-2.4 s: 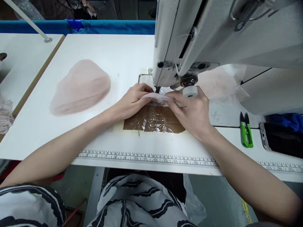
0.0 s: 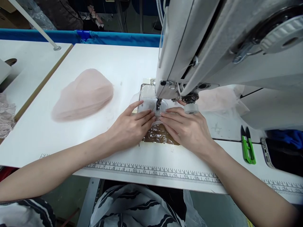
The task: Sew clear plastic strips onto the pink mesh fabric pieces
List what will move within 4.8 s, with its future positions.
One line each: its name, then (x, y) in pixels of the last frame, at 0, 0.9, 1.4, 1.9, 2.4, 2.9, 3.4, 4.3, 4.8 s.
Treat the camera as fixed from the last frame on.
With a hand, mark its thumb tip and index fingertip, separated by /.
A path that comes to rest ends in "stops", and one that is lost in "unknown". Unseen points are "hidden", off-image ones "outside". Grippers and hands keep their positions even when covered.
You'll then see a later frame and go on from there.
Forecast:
sheer pink mesh piece with clear strip: (156, 112) (156, 107) (156, 106) (155, 103) (153, 115) (151, 121) (155, 124) (158, 123) (159, 123)
left hand: (149, 125)/(157, 119) (149, 120)/(156, 117) (149, 116)/(157, 112) (153, 119)/(157, 110) (150, 115)/(153, 113) (152, 118)/(155, 113) (151, 117)/(158, 116) (156, 128)/(158, 116) (155, 127)/(158, 116)
right hand: (165, 120)/(161, 121) (166, 117)/(161, 118) (166, 113)/(161, 113) (169, 113)/(161, 111) (168, 121)/(156, 118) (168, 125)/(157, 123) (172, 124)/(163, 125) (170, 117)/(163, 107) (170, 118)/(164, 105)

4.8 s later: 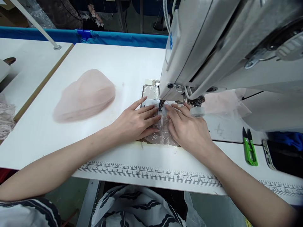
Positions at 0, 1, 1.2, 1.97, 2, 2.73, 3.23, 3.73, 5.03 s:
sheer pink mesh piece with clear strip: (161, 124) (160, 125) (161, 124) (165, 115) (165, 116) (166, 116) (165, 115) (160, 130) (160, 123)
left hand: (159, 129)/(161, 117) (155, 127)/(158, 122) (152, 119)/(156, 125) (155, 114)/(157, 117) (157, 114)/(157, 118) (162, 112)/(156, 117) (161, 113)/(156, 117) (158, 119)/(161, 117) (156, 122)/(162, 117)
right hand: (173, 120)/(167, 106) (170, 130)/(166, 136) (171, 128)/(166, 134) (170, 112)/(166, 112) (170, 112)/(167, 112) (172, 111)/(166, 114) (173, 109)/(166, 111) unknown

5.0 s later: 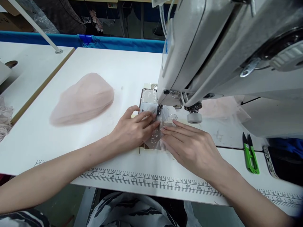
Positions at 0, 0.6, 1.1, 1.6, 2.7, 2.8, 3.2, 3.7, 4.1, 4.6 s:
sheer pink mesh piece with clear strip: (158, 128) (158, 126) (157, 120) (157, 116) (156, 110) (156, 110) (155, 108) (152, 106) (148, 149) (148, 150)
left hand: (153, 127)/(160, 121) (150, 131)/(158, 127) (149, 133)/(162, 129) (154, 132)/(160, 125) (155, 129)/(159, 119) (156, 128)/(159, 118) (156, 123)/(158, 113) (154, 124)/(152, 111) (153, 137)/(160, 127) (155, 141)/(150, 137)
right hand: (171, 136)/(163, 138) (169, 135)/(162, 135) (167, 133)/(160, 131) (169, 128)/(161, 125) (171, 125)/(161, 120) (171, 124)/(161, 120) (171, 122)/(162, 117) (178, 123)/(166, 119) (180, 125)/(167, 124) (155, 155)/(161, 151)

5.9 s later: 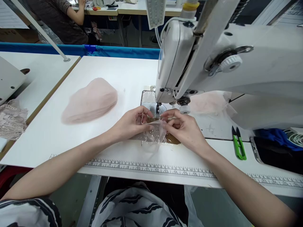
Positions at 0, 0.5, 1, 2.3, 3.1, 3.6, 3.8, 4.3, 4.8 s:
sheer pink mesh piece with clear strip: (153, 133) (147, 139) (148, 138) (149, 137) (150, 139) (151, 139) (151, 138) (150, 133) (148, 136)
left hand: (156, 126)/(152, 119) (154, 125)/(155, 127) (155, 125)/(151, 126) (156, 126)/(149, 128) (157, 127)/(150, 129) (156, 126)/(150, 129) (156, 126)/(150, 129) (150, 122)/(149, 121) (159, 128)/(141, 128)
right hand: (161, 124)/(161, 119) (155, 130)/(158, 124) (158, 127)/(157, 128) (160, 129)/(156, 128) (159, 130)/(157, 128) (159, 130)/(159, 128) (160, 130)/(158, 129) (160, 126)/(159, 127) (156, 127)/(159, 127)

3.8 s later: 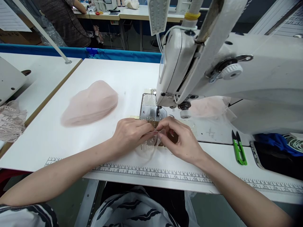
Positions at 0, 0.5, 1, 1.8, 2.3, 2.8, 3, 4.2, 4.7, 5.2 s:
left hand: (157, 130)/(150, 133) (150, 126)/(149, 125) (160, 132)/(141, 132) (154, 130)/(155, 128) (153, 129)/(152, 131) (154, 129)/(151, 131) (155, 130)/(152, 131) (154, 133)/(159, 132) (154, 134)/(158, 133) (154, 140)/(158, 140)
right hand: (161, 134)/(158, 133) (160, 130)/(159, 131) (157, 131)/(160, 131) (161, 130)/(159, 129) (161, 130)/(159, 131) (161, 130)/(159, 133) (161, 131)/(159, 132) (163, 137)/(158, 140) (164, 142)/(158, 148) (162, 142)/(160, 148)

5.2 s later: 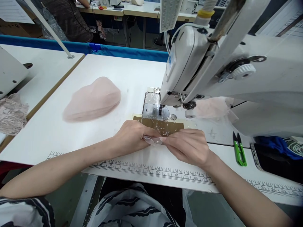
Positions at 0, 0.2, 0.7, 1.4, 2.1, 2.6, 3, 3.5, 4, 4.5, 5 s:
sheer pink mesh piece with clear strip: (153, 142) (154, 144) (156, 138) (158, 130) (158, 131) (158, 131) (157, 131) (158, 131) (158, 130) stops
left hand: (157, 138)/(160, 138) (150, 135)/(158, 136) (154, 131)/(162, 126) (156, 129)/(164, 125) (156, 128)/(165, 124) (154, 127)/(165, 122) (155, 126)/(164, 121) (156, 126)/(164, 120) (157, 125)/(164, 119) (158, 126)/(160, 120) (148, 126)/(150, 132)
right hand: (165, 141)/(162, 147) (164, 138)/(162, 144) (165, 123)/(162, 124) (169, 119)/(161, 115) (173, 124)/(162, 120) (173, 124)/(164, 120) (173, 123)/(164, 119) (173, 123)/(164, 118) (173, 122)/(165, 117) (173, 123)/(163, 117) (169, 127)/(163, 129)

